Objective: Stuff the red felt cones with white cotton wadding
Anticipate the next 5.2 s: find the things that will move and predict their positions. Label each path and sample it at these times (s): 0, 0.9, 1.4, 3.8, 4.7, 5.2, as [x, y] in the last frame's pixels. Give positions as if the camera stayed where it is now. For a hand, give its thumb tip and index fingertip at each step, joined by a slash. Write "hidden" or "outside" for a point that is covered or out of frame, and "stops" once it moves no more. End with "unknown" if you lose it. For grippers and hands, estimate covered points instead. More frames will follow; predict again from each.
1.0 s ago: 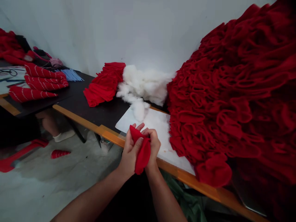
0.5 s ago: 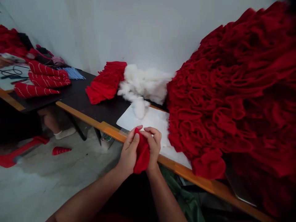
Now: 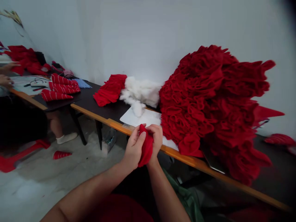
red felt cone: [146, 146] [135, 140] [131, 127] [130, 125] stops
white cotton wad: [137, 109] [137, 109] [137, 109] [160, 110] [148, 107] [147, 102]
left hand: [146, 132]/[146, 126] [126, 118]/[129, 121] [127, 111]/[126, 112] [146, 108]/[144, 106] [132, 104]/[135, 98] [139, 96]/[139, 92]
right hand: [147, 131]/[145, 130] [145, 135]/[145, 133] [144, 125]/[144, 123] [160, 110]/[159, 108] [144, 107]/[142, 102] [145, 98]/[145, 95]

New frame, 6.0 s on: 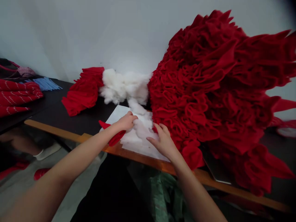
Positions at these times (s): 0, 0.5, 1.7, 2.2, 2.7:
red felt cone: [114, 135] [116, 132] [126, 126] stops
white cotton wad: [142, 128] [133, 134] [127, 147] hidden hidden
left hand: [133, 123]/[138, 121] [121, 138]/[120, 123] [114, 126]/[115, 125] [118, 117]/[119, 116] [121, 118]/[122, 117]
right hand: [147, 137]/[152, 123] [140, 132]/[137, 125] [126, 128]/[125, 123] [125, 134]/[122, 125] [126, 134]/[124, 131]

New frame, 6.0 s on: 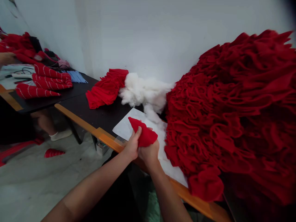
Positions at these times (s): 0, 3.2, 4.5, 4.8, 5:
red felt cone: [145, 134] [149, 139] [147, 139] stops
left hand: [138, 125]/[141, 122] [146, 132]/[147, 126] [147, 134]/[144, 124] [146, 131]/[142, 123] [143, 128]/[146, 125]
right hand: [140, 136]/[138, 129] [143, 146]/[142, 134] [135, 144]/[137, 133] [139, 148]/[140, 133] [141, 150]/[138, 137]

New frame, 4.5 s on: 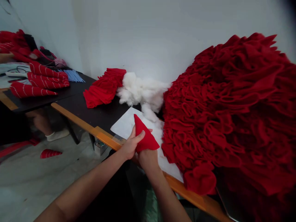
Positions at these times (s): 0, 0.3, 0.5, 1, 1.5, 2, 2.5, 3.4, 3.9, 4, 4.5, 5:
red felt cone: [145, 137] [145, 137] [144, 137] [138, 133] [142, 134] [138, 130] [136, 129] [127, 113] [141, 114] [142, 113] [137, 111] [136, 110]
white cotton wad: hidden hidden hidden [135, 153] [136, 148] [137, 144] [134, 141] [128, 123] [136, 127] [138, 125] [136, 121] hidden
white cotton tuft: [149, 113] [149, 113] [149, 113] [149, 113] [149, 113] [149, 113] [149, 113] [149, 111] [146, 108] [147, 109] [170, 120] [140, 119]
left hand: [145, 131]/[141, 122] [143, 129]/[140, 121] [141, 126]/[144, 123] [137, 121]/[135, 120] [138, 126]/[140, 125] [135, 124]/[141, 126] [133, 123]/[138, 127] [123, 109]/[128, 110] [141, 110]/[144, 111] [143, 110]/[146, 112] [135, 106]/[137, 108] [136, 106]/[139, 108]
right hand: [134, 142]/[135, 132] [137, 146]/[138, 132] [139, 148]/[136, 135] [143, 150]/[137, 138] [144, 145]/[140, 135] [145, 143]/[137, 136] [139, 141]/[132, 138] [151, 121]/[153, 114] [143, 118]/[141, 120] [145, 119]/[143, 120] [170, 120]/[167, 120] [150, 124]/[145, 115]

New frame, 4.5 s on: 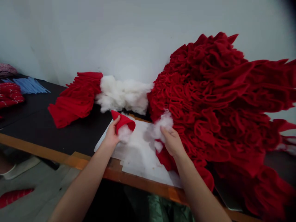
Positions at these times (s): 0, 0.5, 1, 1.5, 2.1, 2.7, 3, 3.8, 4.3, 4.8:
red felt cone: [123, 122] [122, 121] [124, 126] [126, 132] [131, 130] [133, 131] [135, 131] [135, 135] [135, 137] [139, 137]
white cotton tuft: [160, 128] [128, 133] [124, 144] [123, 154] [128, 151] [132, 145] [138, 146] hidden hidden [135, 150]
left hand: [120, 117]/[123, 118] [121, 117]/[125, 119] [124, 125]/[128, 125] [124, 130]/[130, 128] [130, 140]/[125, 133] [127, 145]/[132, 138] [130, 143]/[135, 143] [131, 147]/[135, 143] [129, 144]/[132, 136] [134, 144]/[132, 137]
right hand: [161, 127]/[157, 126] [140, 135]/[134, 127] [131, 138]/[124, 138] [133, 142]/[135, 125] [134, 144]/[132, 136] [140, 144]/[135, 141] [144, 142]/[144, 135] [141, 142]/[138, 135] [137, 146]/[134, 134] [142, 142]/[142, 134]

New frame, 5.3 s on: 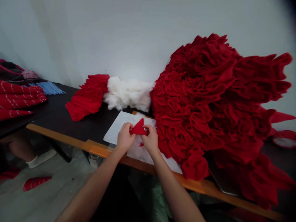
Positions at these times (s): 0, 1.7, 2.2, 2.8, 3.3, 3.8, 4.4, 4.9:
red felt cone: [139, 128] hidden [127, 126] [134, 127] [135, 128] [136, 131] [135, 131] [130, 134]
white cotton tuft: [137, 142] [132, 132] [130, 131] [133, 138] hidden hidden hidden [131, 155]
right hand: [142, 134]/[142, 127] [133, 141]/[126, 137] [156, 139]/[153, 136] [141, 138]/[135, 135] [143, 140]/[141, 137] [143, 139]/[141, 134] [141, 139]/[138, 132] [139, 136]/[141, 132]

